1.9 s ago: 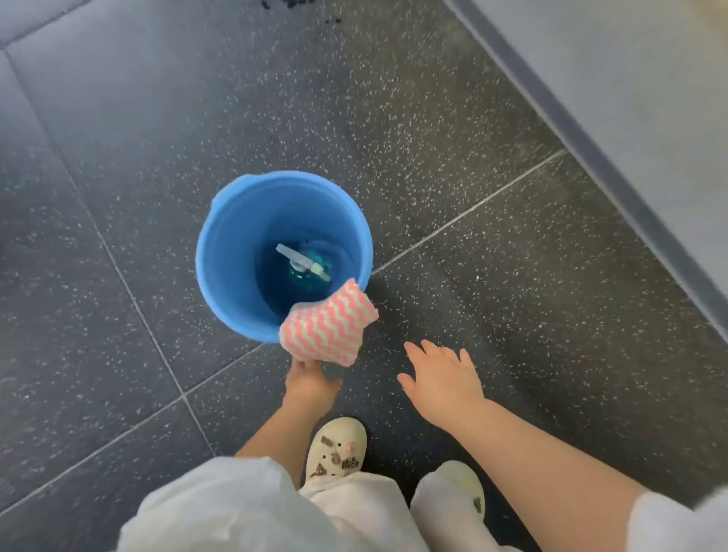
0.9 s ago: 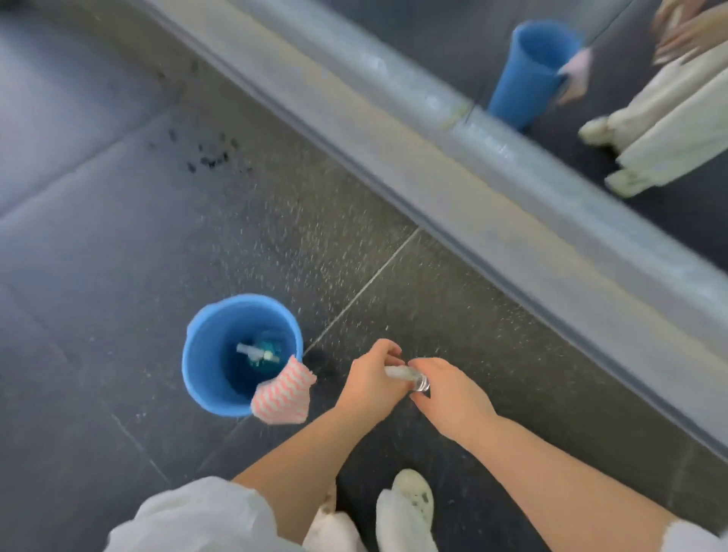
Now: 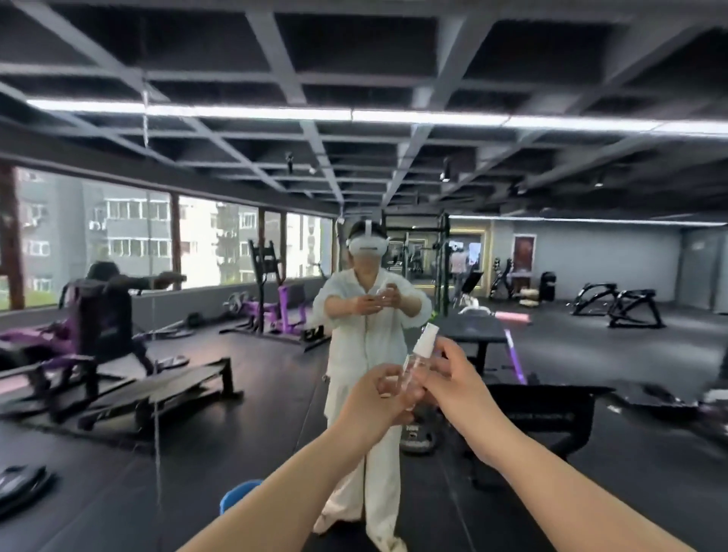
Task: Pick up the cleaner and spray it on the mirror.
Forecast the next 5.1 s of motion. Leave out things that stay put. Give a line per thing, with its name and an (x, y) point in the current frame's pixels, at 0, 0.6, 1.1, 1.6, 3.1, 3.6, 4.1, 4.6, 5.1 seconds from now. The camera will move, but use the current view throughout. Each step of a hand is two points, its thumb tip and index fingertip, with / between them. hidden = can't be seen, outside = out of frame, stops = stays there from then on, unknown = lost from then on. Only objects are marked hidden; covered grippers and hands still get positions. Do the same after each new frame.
small clear spray bottle: (417, 359) (502, 316) (467, 232) (527, 212) outside outside outside outside outside
left hand: (421, 392)/(413, 379) (512, 331)/(512, 336) (437, 277)/(455, 285) (396, 289)/(400, 281) (595, 385)/(598, 374) (645, 366)/(654, 360) outside outside outside
right hand: (407, 368)/(411, 343) (502, 293)/(490, 280) (443, 236)/(466, 183) (522, 217)/(520, 184) outside outside outside outside outside

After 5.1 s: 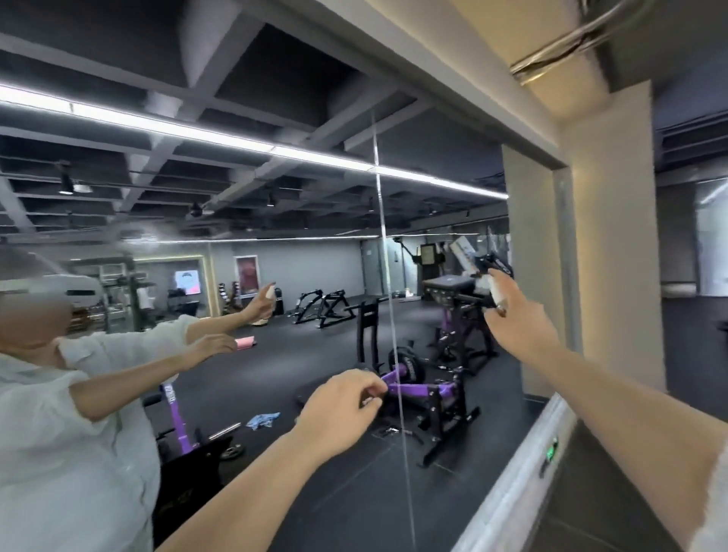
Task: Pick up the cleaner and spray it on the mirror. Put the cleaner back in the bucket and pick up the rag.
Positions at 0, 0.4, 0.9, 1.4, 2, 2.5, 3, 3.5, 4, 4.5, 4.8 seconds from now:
small clear spray bottle: (498, 296) (533, 269) (539, 239) (584, 312) (620, 319) (638, 274) (629, 312) (606, 336) (516, 354) (504, 506) outside
left hand: (379, 396)/(389, 387) (407, 347)/(415, 338) (397, 335)/(400, 309) (425, 343)/(425, 320) (486, 357)/(485, 334) (510, 330)/(511, 309) (513, 325)/(515, 306) (518, 339)/(516, 321) (513, 363)/(497, 347) (523, 500)/(510, 488) outside
right hand: (491, 308)/(490, 265) (530, 276)/(529, 245) (534, 242)/(539, 229) (582, 318)/(582, 310) (619, 322)/(619, 312) (634, 276)/(638, 273) (626, 313)/(631, 309) (604, 339)/(604, 331) (518, 359)/(505, 343) (527, 522)/(480, 492) outside

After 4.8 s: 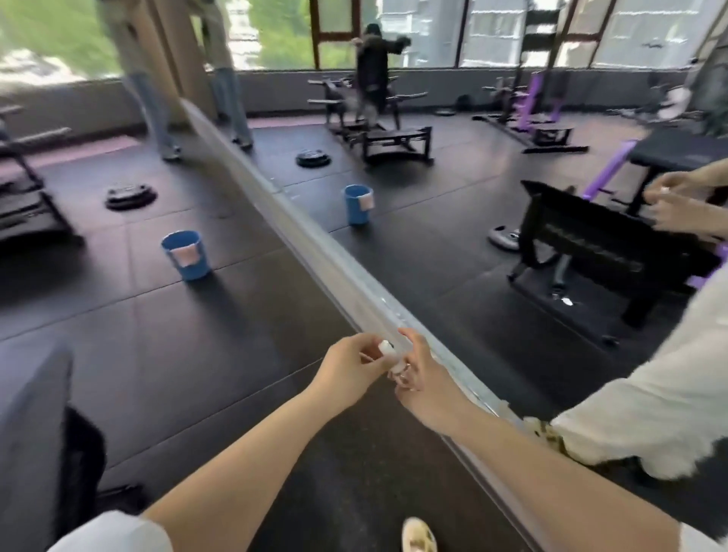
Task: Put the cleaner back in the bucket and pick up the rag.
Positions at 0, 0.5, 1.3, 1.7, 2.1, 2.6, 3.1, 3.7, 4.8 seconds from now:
small clear spray bottle: (396, 362) (293, 259) (196, 201) (180, 182) (174, 166) (163, 176) (180, 223) (194, 253) (187, 265)
pink and white zigzag rag: (187, 255) (187, 255) (187, 255) (187, 255) (187, 255) (187, 255) (187, 255) (177, 255) (161, 273)
left hand: (395, 357)/(391, 361) (287, 254)/(286, 255) (195, 197)/(195, 195) (181, 178)/(180, 178) (170, 166)/(167, 167) (142, 191)/(139, 194) (161, 231)/(160, 235) (166, 253)/(164, 252) (153, 269)/(158, 268)
right hand: (395, 386)/(394, 326) (297, 276)/(288, 264) (194, 208)/(193, 205) (179, 187)/(179, 180) (172, 168)/(171, 167) (164, 178)/(164, 177) (184, 221)/(185, 222) (195, 252)/(196, 254) (188, 261)/(190, 266)

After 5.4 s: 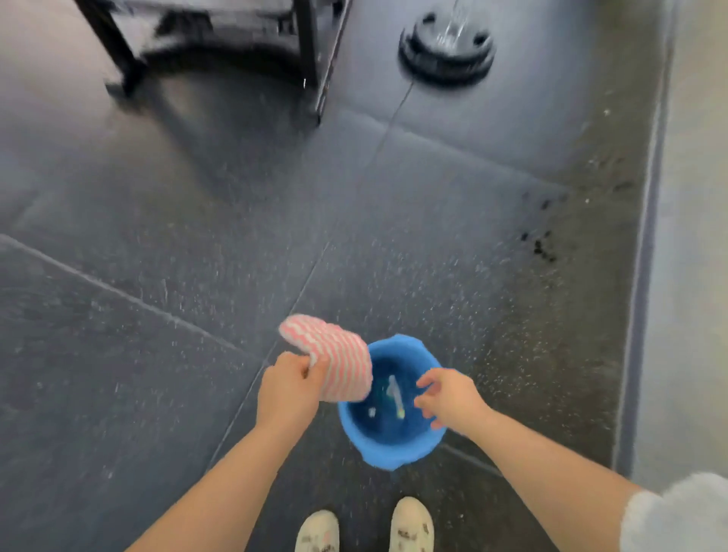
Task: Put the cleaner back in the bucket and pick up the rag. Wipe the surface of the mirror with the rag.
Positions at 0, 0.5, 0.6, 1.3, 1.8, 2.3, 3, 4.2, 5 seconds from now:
pink and white zigzag rag: (334, 357) outside hidden hidden hidden hidden hidden hidden hidden

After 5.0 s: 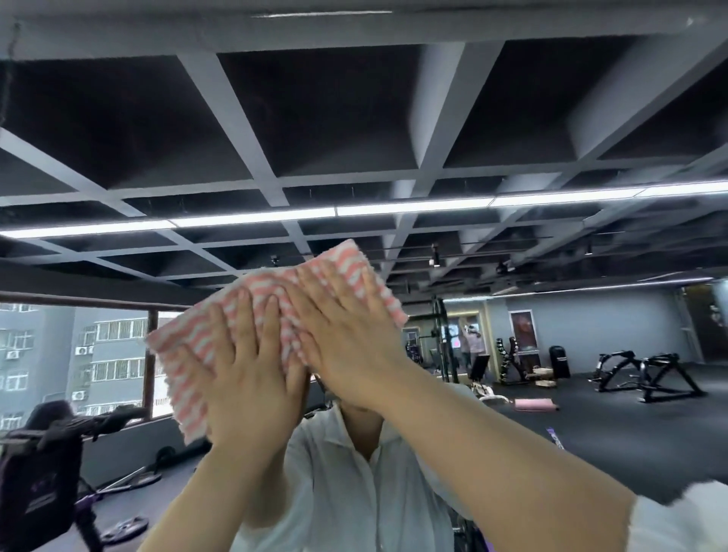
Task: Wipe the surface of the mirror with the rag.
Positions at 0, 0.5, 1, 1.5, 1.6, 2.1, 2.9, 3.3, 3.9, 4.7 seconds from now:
pink and white zigzag rag: (279, 328) (502, 282) (392, 229) (444, 283) (493, 269) (436, 225) (495, 266) (387, 287) (387, 278) (409, 200)
left hand: (296, 345)/(268, 299) (518, 310)/(513, 256) (394, 254)/(392, 195) (461, 310)/(454, 247) (514, 294)/(509, 236) (454, 246)/(438, 189) (501, 302)/(493, 241) (388, 311)/(368, 261) (390, 313)/(367, 256) (318, 206)/(333, 195)
right hand: (296, 323)/(290, 270) (521, 286)/(547, 238) (395, 227)/(421, 179) (470, 290)/(491, 236) (514, 268)/(537, 226) (446, 228)/(459, 179) (504, 271)/(536, 215) (393, 296)/(401, 245) (399, 293)/(405, 241) (488, 150)/(458, 160)

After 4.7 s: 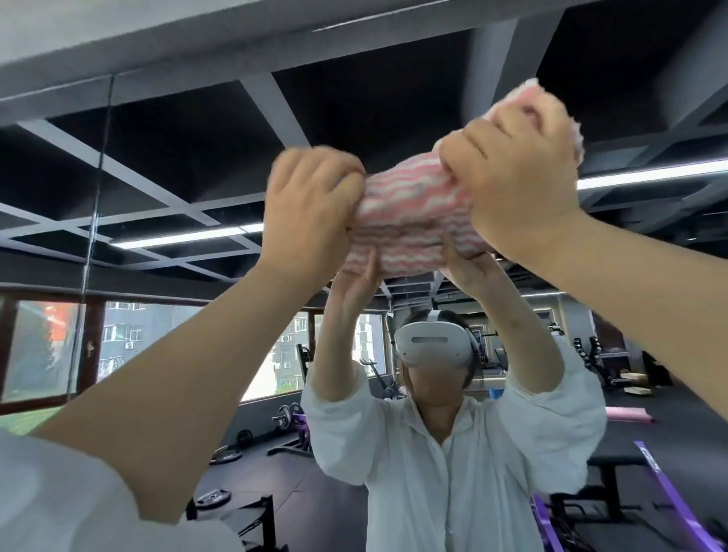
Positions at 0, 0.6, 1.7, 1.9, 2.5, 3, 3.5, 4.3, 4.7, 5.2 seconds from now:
pink and white zigzag rag: (421, 193) (436, 335) (380, 285) (376, 272) (315, 176) (232, 122) (167, 92) (315, 52) (388, 60) (375, 88)
left hand: (338, 205)/(350, 194) (445, 379)/(445, 325) (384, 318)/(378, 265) (380, 303)/(374, 252) (319, 202)/(314, 156) (225, 138)/(227, 101) (156, 107)/(140, 75) (311, 59)/(297, 26) (384, 69)/(370, 31) (359, 98)/(354, 62)
right hand: (496, 137)/(468, 150) (458, 358)/(468, 315) (387, 314)/(398, 267) (384, 285)/(396, 242) (322, 185)/(321, 134) (236, 126)/(237, 87) (167, 107)/(166, 82) (325, 61)/(329, 26) (398, 68)/(400, 30) (375, 96)/(382, 56)

